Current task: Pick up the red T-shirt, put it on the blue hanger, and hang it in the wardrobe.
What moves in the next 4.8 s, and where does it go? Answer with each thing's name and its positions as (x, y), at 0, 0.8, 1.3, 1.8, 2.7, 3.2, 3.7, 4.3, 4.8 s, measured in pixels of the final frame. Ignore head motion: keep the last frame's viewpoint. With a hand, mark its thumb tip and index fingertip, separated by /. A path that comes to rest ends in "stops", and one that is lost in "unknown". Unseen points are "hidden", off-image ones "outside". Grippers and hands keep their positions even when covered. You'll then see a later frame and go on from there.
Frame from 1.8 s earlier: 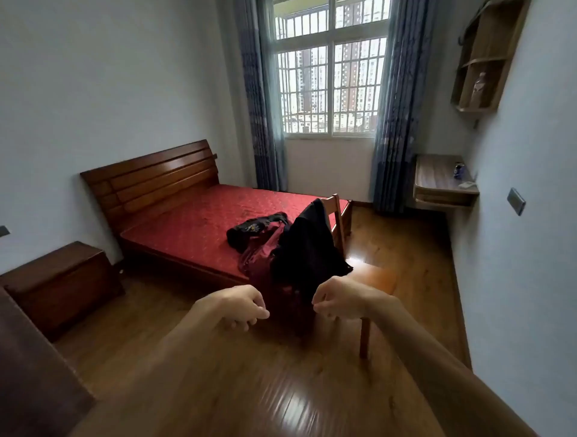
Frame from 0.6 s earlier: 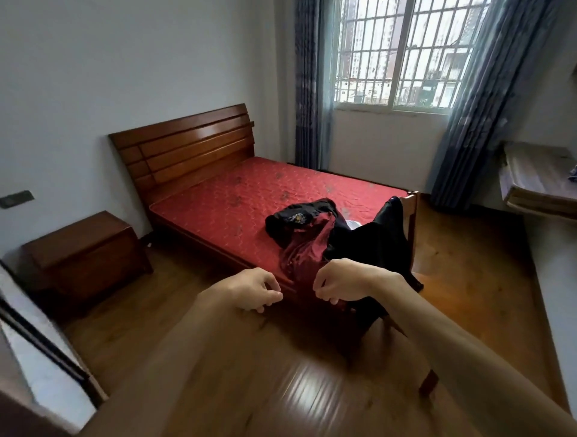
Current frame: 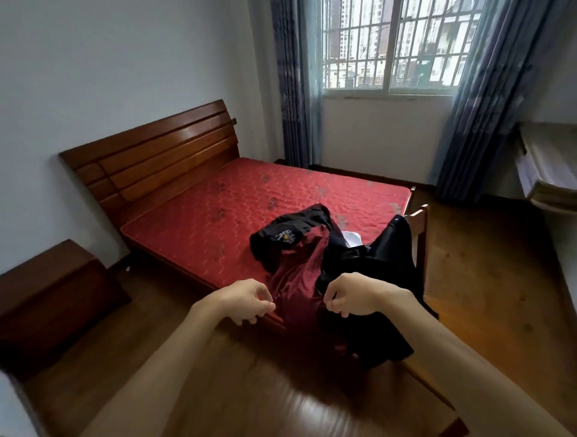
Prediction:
dark red shirt: (300, 278) (300, 278) (300, 278) (300, 278) (305, 271) (312, 243) (328, 210) (318, 181) (322, 164)
left hand: (275, 303)/(274, 302) (263, 225)/(264, 229) (275, 211)/(276, 215) (291, 220)/(291, 224) (305, 275)/(305, 275) (304, 241)/(314, 229) (315, 177)/(317, 178) (288, 145)/(295, 138) (326, 123)/(328, 118)
right hand: (333, 304)/(329, 308) (311, 231)/(309, 234) (312, 216)/(311, 218) (318, 222)/(317, 225) (307, 287)/(316, 289) (316, 230)/(311, 226) (335, 180)/(340, 169) (349, 132)/(346, 135) (326, 102)/(330, 100)

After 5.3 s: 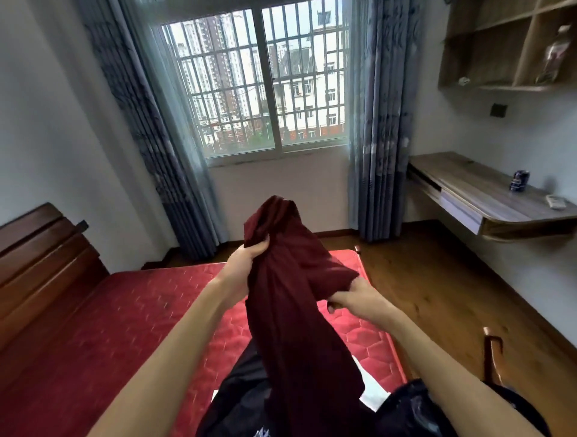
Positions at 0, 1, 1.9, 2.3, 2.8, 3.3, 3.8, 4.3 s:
dark red shirt: (298, 315) (289, 327) (264, 323) (302, 328) (278, 313) (270, 309) (330, 317) (322, 307)
left hand: (273, 237)/(284, 240) (206, 259)/(215, 259) (230, 228)/(232, 218) (295, 260)/(286, 247) (258, 191)/(265, 198) (202, 204)/(212, 210) (303, 248)/(305, 220) (296, 218)/(303, 212)
right hand: (329, 300)/(329, 301) (324, 224)/(315, 231) (281, 230)/(291, 247) (277, 222)/(276, 235) (283, 325)/(278, 278) (344, 245)/(333, 241) (296, 232)/(298, 233) (322, 256)/(348, 276)

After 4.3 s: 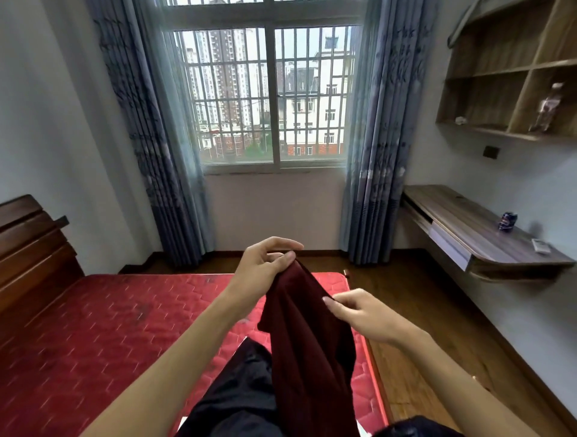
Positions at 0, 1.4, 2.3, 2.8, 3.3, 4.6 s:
dark red shirt: (311, 347) (296, 338) (327, 424) (314, 431) outside hidden
left hand: (295, 255)/(303, 250) (175, 246)/(194, 238) (296, 284)/(327, 262) (358, 249)/(379, 237) (331, 285)/(350, 263) unknown
right hand: (319, 300)/(345, 322) (376, 265)/(349, 267) (345, 279)/(321, 282) (368, 366)/(367, 361) outside unknown

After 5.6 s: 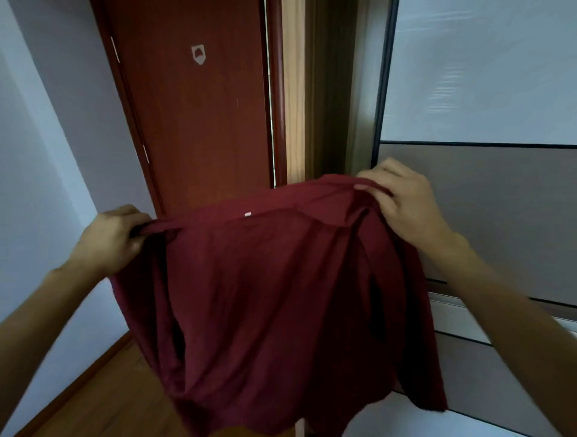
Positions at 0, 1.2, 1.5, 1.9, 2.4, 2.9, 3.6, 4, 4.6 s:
dark red shirt: (279, 306) (282, 313) (306, 310) (335, 312) (390, 314) (402, 303) (398, 273) (407, 192) (385, 94)
white and grey sliding wardrobe door: (487, 221) (481, 216) (525, 227) (571, 234) outside outside outside stops
left hand: (145, 236)/(148, 230) (291, 222)/(295, 231) (323, 220)/(325, 229) (357, 229)/(360, 237) (409, 234)/(415, 241) (420, 233)/(423, 239) (400, 167)/(418, 186) (402, 121)/(405, 133) (369, 14)/(377, 4)
right hand: (358, 187)/(352, 184) (337, 232)/(337, 227) (360, 255)/(365, 239) (405, 262)/(405, 235) (522, 283)/(528, 251) outside (398, 205)/(408, 184) (457, 84)/(443, 105) outside

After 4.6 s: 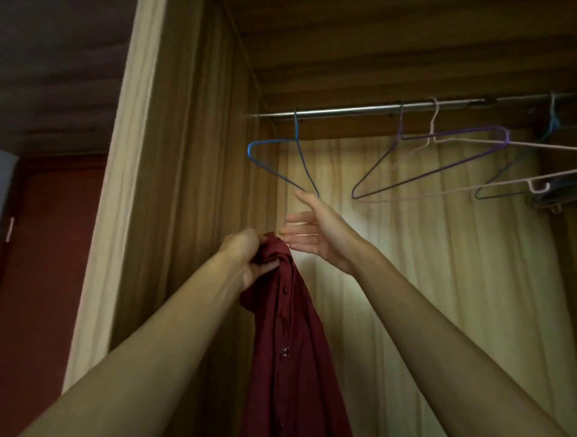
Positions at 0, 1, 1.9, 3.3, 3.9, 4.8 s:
dark red shirt: (290, 347) outside hidden hidden hidden hidden
blue wire hanger: (287, 158) (341, 269) hidden hidden hidden hidden
left hand: (262, 247)/(271, 239) (254, 300)/(254, 306) outside unknown
right hand: (292, 193)/(283, 222) (323, 311)/(352, 267) unknown

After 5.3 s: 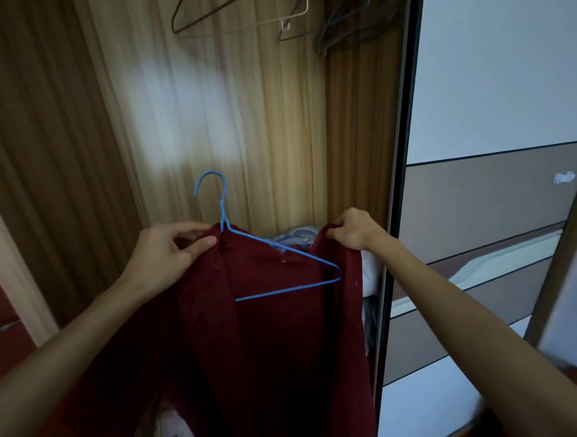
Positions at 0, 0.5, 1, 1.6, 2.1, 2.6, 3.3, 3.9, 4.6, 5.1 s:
dark red shirt: (261, 338) (245, 337) (253, 298) (243, 205) (171, 110) (132, 104) (127, 156) (127, 156) (127, 156) hidden
blue wire hanger: (239, 259) (243, 221) (197, 191) (125, 81) outside outside outside hidden hidden hidden
left hand: (216, 240)/(222, 232) (239, 247)/(242, 237) (201, 206)/(208, 199) (149, 120)/(148, 116) outside outside (69, 101)/(66, 94) (116, 272)/(117, 260) outside unknown
right hand: (327, 233)/(342, 241) (236, 242)/(240, 256) (270, 220)/(272, 238) (184, 102)/(181, 118) outside outside (138, 70)/(134, 74) (174, 245)/(165, 233) (81, 430)/(41, 421) unknown

